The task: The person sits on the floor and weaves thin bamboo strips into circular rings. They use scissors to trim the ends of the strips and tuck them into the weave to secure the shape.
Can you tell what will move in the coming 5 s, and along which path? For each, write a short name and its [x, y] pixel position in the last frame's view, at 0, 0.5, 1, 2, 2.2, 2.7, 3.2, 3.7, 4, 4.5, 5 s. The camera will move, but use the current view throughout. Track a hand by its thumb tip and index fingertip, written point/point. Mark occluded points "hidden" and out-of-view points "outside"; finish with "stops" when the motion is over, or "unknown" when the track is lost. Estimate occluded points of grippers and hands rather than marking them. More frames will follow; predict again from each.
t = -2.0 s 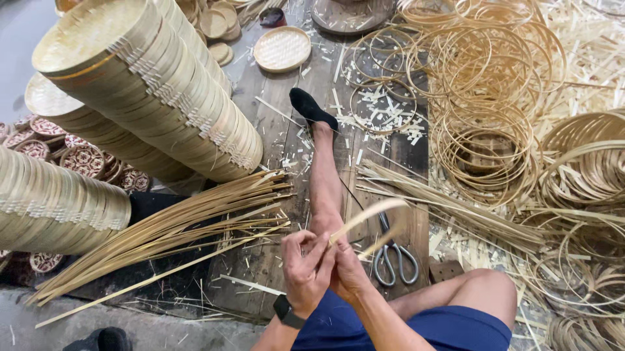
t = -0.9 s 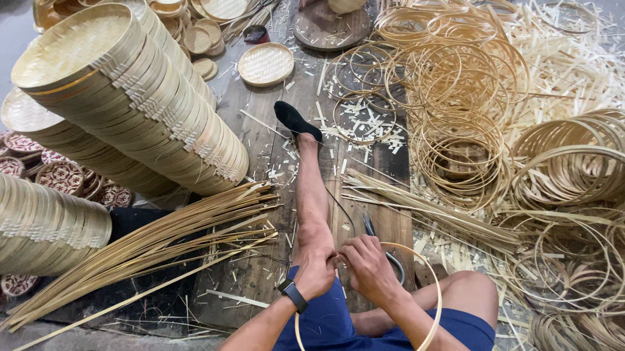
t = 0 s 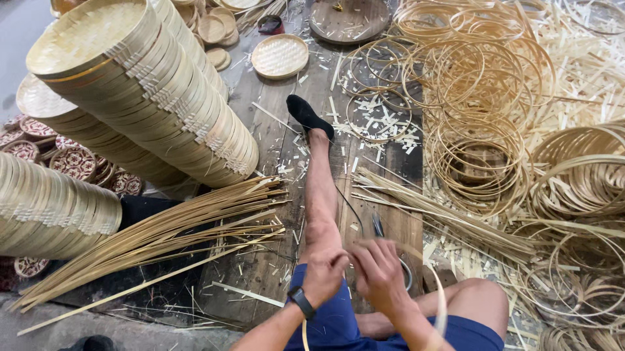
bamboo strip ring: [374, 300] [316, 278] [302, 283] [298, 273] [300, 271] [314, 283] [384, 272] [393, 314] [398, 313] [393, 281] [395, 248]
left hand: [345, 257]/[348, 256] [351, 246]/[355, 245] [349, 256]/[357, 258] [356, 231]/[363, 245] [360, 230]/[364, 247] [360, 231]/[353, 246] [355, 240]/[358, 243] [369, 229]/[367, 270] [367, 222]/[362, 257] [348, 226]/[345, 244] [280, 229]/[275, 222]
right hand: [352, 258]/[354, 253] [363, 252]/[365, 249] [364, 259]/[362, 262] [372, 255]/[369, 253] [375, 254]/[373, 253] [372, 252]/[372, 251] [409, 265]/[419, 236] [372, 265]/[377, 261] [373, 251]/[381, 249] [411, 236]/[408, 242] [444, 226]/[439, 220]

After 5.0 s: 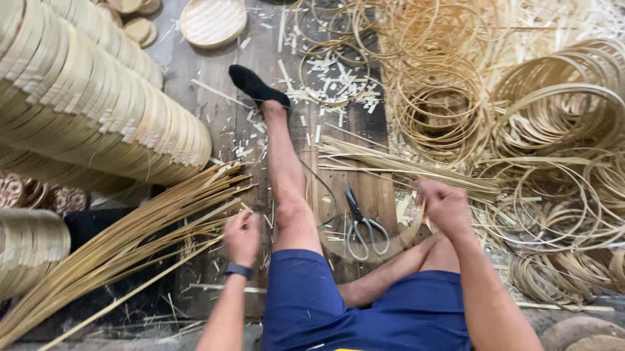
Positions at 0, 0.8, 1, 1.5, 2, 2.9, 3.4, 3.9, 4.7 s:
flat bamboo hoop strip: hidden [192, 262] [198, 260] [204, 255] [308, 244] [364, 243] [355, 276] [347, 266] [353, 264]
metal scissors: [362, 225] [373, 205] [375, 194] [362, 211] stops
thin pale binding strip: hidden hidden hidden [377, 179] [535, 191] [511, 190] [429, 217] [373, 235] [363, 246]
left hand: [255, 217]/[250, 209] [228, 243]/[225, 238] [223, 239]/[219, 232] [277, 240]/[278, 227] [290, 254]/[288, 249] [186, 253]/[200, 251] [289, 224]/[297, 228] [334, 231]/[332, 243] [344, 237]/[345, 249]
right hand: [419, 188]/[414, 181] [373, 230]/[381, 210] [382, 211]/[387, 197] [377, 181]/[378, 179] [466, 213]/[471, 207] [480, 165]/[486, 156] [407, 209]/[406, 199] [368, 247]/[339, 238] [373, 240]/[369, 233]

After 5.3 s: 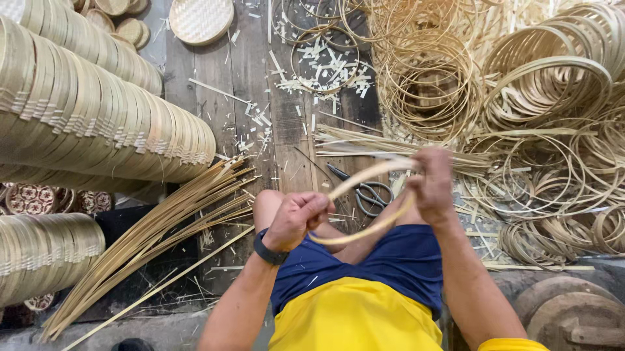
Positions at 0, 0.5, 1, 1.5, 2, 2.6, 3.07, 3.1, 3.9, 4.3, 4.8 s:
flat bamboo hoop strip: [363, 202] [332, 135] [354, 157] [323, 182] [363, 183] [334, 187] [413, 222] [412, 220] [415, 215] [322, 176] [394, 193]
thin pale binding strip: [381, 154] [365, 182] [398, 195] [345, 192] hidden hidden [372, 187] [376, 185] [433, 203] [310, 182] [300, 180]
left hand: [323, 197]/[331, 205] [312, 176]/[322, 175] [334, 191]/[342, 196] [338, 198]/[342, 201] [345, 209]/[351, 212] [342, 210]/[344, 209] [372, 236]/[378, 238] [375, 237]/[380, 239] [368, 234]/[374, 237] [335, 207]/[340, 201] [355, 205]/[352, 194]
right hand: [413, 176]/[413, 171] [391, 189]/[396, 188] [354, 191]/[350, 187] [360, 194]/[360, 184] [371, 189]/[372, 196] [348, 210]/[343, 204] [355, 187]/[356, 188] [352, 185]/[352, 189] [349, 198]/[347, 202] [343, 213]/[336, 199] [349, 190]/[342, 191]

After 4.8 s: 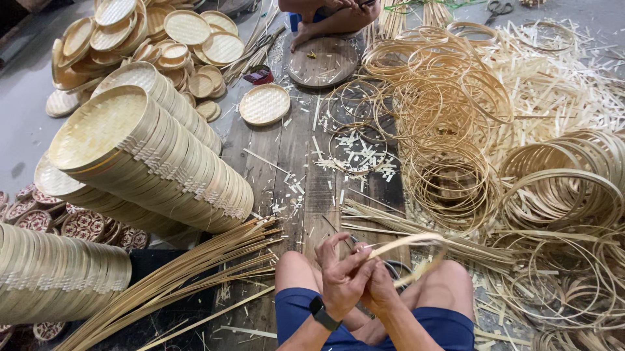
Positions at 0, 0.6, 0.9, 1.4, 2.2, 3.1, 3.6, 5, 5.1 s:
flat bamboo hoop strip: [405, 259] [360, 303] [344, 298] [362, 296] [368, 283] [281, 248] [269, 252] [322, 242] [326, 240]
metal scissors: [381, 263] [381, 263] [381, 263] [381, 263] [381, 263] [374, 259] [361, 247] [355, 292] [356, 293]
thin pale binding strip: [319, 236] [309, 233] [304, 231] [327, 248] [369, 277] [299, 257] [283, 238] [338, 230] [343, 231]
left hand: [369, 265]/[367, 253] [343, 264]/[346, 266] [350, 264]/[353, 268] [335, 250]/[336, 251] [354, 246]/[357, 239] [262, 259]/[266, 263] [254, 259]/[256, 253] [316, 247]/[318, 241] [316, 248]/[318, 242]
right hand: [363, 254]/[356, 253] [353, 270]/[350, 267] [361, 262]/[364, 257] [379, 261]/[377, 255] [376, 303]/[388, 314] [380, 277]/[383, 267] [368, 275]/[384, 260] [350, 311]/[362, 308] [349, 311]/[362, 309]

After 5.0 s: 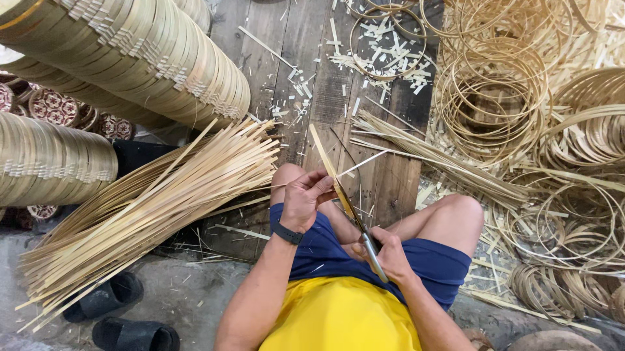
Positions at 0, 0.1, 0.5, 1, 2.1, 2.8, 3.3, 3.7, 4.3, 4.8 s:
flat bamboo hoop strip: [335, 175] [340, 174] [334, 177] [280, 185] [353, 258] [370, 229] hidden hidden hidden hidden
flat bamboo hoop strip: hidden hidden hidden hidden hidden hidden [318, 199] [417, 190] [297, 237] [289, 228]
metal scissors: [367, 242] [367, 242] [367, 241] [365, 184] [375, 185] stops
thin pale binding strip: [356, 166] [362, 168] [344, 173] [321, 180] [293, 193] [320, 223] stops
left hand: [327, 180]/[330, 174] [327, 181]/[330, 174] [325, 180]/[327, 174] [248, 178]/[253, 183] [312, 175]/[318, 210] [296, 189]/[287, 182] [318, 205]/[317, 197] [286, 204]/[285, 203] [165, 180]/[170, 172] [296, 204]/[294, 214]
right hand: [353, 248]/[366, 245] [353, 247]/[366, 246] [355, 238]/[369, 240] [362, 198]/[376, 193] [316, 217]/[308, 206] [401, 166]/[404, 162] [360, 206]/[360, 192] [553, 192]/[553, 188] [440, 155]/[443, 149] [319, 218]/[296, 216]

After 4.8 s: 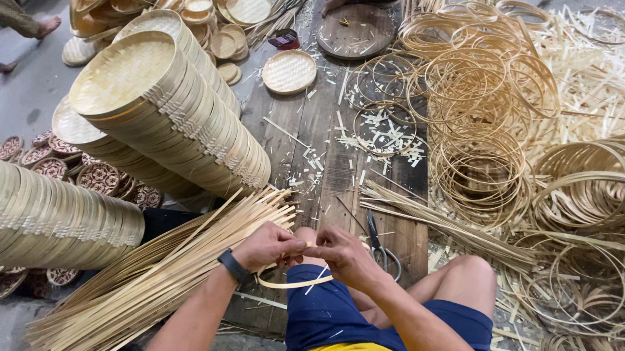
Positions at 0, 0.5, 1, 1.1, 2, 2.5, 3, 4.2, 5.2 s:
flat bamboo hoop strip: [298, 267] [294, 270] [329, 259] [329, 260] [275, 212] [310, 203] [321, 198] [348, 213] [350, 219]
thin pale binding strip: [316, 280] [316, 280] [316, 280] [316, 280] [329, 285] [350, 217] [331, 229] [333, 187] hidden
left hand: [304, 245]/[302, 256] [308, 259]/[302, 271] [297, 243]/[302, 254] [297, 245]/[303, 254] [234, 232]/[245, 233] [285, 221]/[296, 225] [308, 229]/[317, 232] [344, 231]/[346, 236] [347, 237]/[353, 237]
right hand: [325, 257]/[305, 253] [317, 260]/[318, 253] [347, 224]/[362, 230] [352, 222]/[362, 226] [341, 269]/[333, 262] [362, 231]/[357, 221] [344, 231]/[345, 230] [352, 221]/[351, 222] [349, 253]/[347, 247]

